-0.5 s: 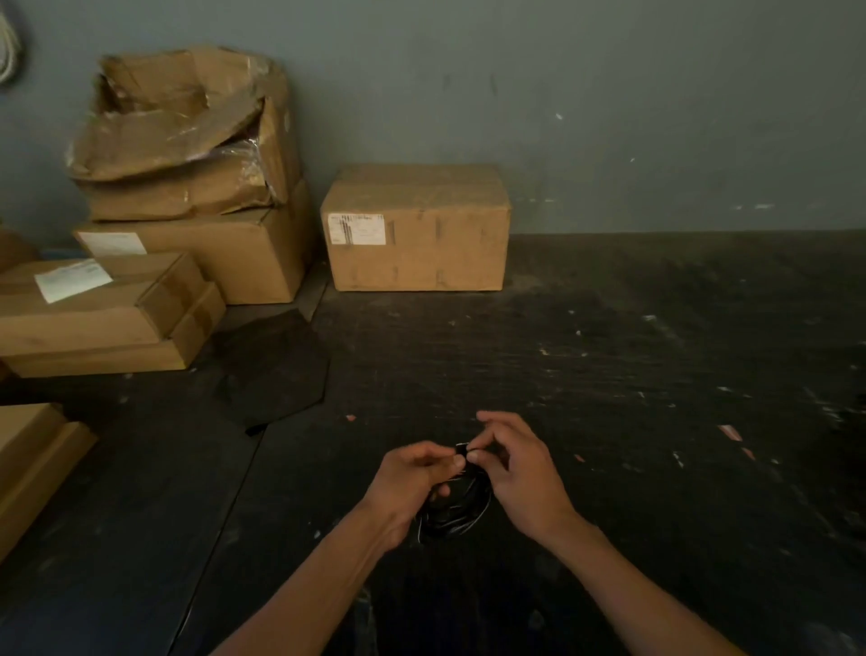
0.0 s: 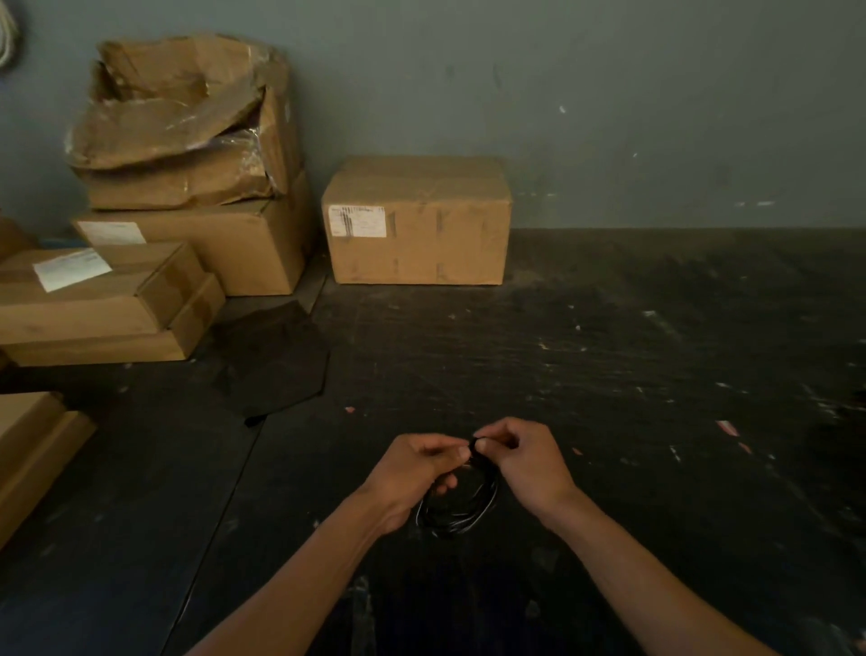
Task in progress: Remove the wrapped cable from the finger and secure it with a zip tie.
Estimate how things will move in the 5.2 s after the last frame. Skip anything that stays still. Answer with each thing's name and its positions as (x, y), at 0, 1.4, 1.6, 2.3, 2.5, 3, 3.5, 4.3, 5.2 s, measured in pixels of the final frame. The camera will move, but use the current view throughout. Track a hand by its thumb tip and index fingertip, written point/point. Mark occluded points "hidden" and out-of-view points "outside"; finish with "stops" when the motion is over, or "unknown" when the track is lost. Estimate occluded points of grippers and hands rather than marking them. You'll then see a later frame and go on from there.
coiled black cable: (457, 495) (493, 508) (478, 517) (449, 456) (443, 443) (434, 437) (443, 413) (447, 420) (450, 425)
black zip tie: hidden (670, 612) (646, 595) (466, 428) (460, 424) (454, 420) (451, 439) (460, 452) (460, 444)
left hand: (464, 453)/(474, 446) (493, 476)/(505, 495) (491, 478)/(482, 485) (448, 409)/(470, 431) (441, 402)/(460, 423) (428, 395)/(444, 415) (440, 395)/(450, 420) (434, 388)/(440, 373) (446, 416)/(435, 391)
right hand: (479, 439)/(471, 431) (665, 630)/(668, 588) (650, 613)/(640, 579) (457, 453)/(460, 411) (463, 420)/(453, 397) (465, 424)/(456, 420) (445, 426)/(460, 434) (447, 437)/(453, 430) (458, 426)/(471, 413)

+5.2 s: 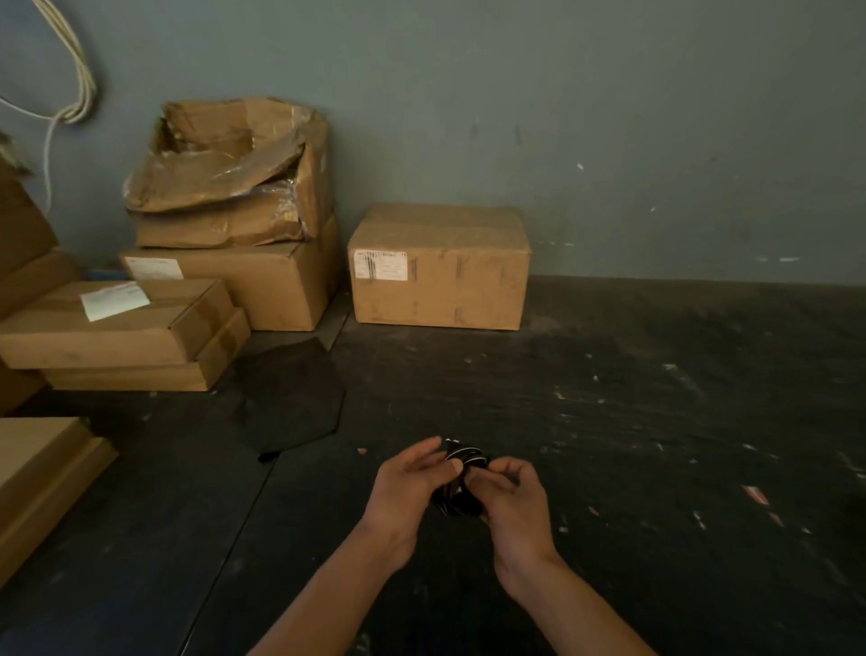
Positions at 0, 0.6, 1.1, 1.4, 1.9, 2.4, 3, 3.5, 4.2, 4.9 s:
coiled black cable: (461, 477) (454, 485) (458, 467) (462, 473) (445, 499) (457, 489) (456, 484) (453, 504) (471, 503) (467, 522)
black zip tie: (471, 498) (468, 506) (466, 492) (464, 484) (461, 470) (462, 459) (466, 451) (465, 457) (505, 493) (497, 515)
left hand: (457, 467)/(447, 440) (443, 469)/(444, 454) (448, 465)/(449, 444) (454, 484)/(451, 443) (441, 473)/(424, 423) (458, 485)/(436, 399) (469, 473)/(472, 455) (467, 475)/(473, 467) (445, 496)/(445, 484) (443, 504)/(435, 492)
right hand: (469, 478)/(483, 466) (463, 484)/(476, 477) (475, 479)/(467, 467) (481, 469)/(468, 451) (467, 486)/(451, 459) (470, 462)/(466, 456) (469, 452)/(464, 420) (470, 453)/(459, 445) (514, 484)/(507, 474) (501, 521)/(496, 500)

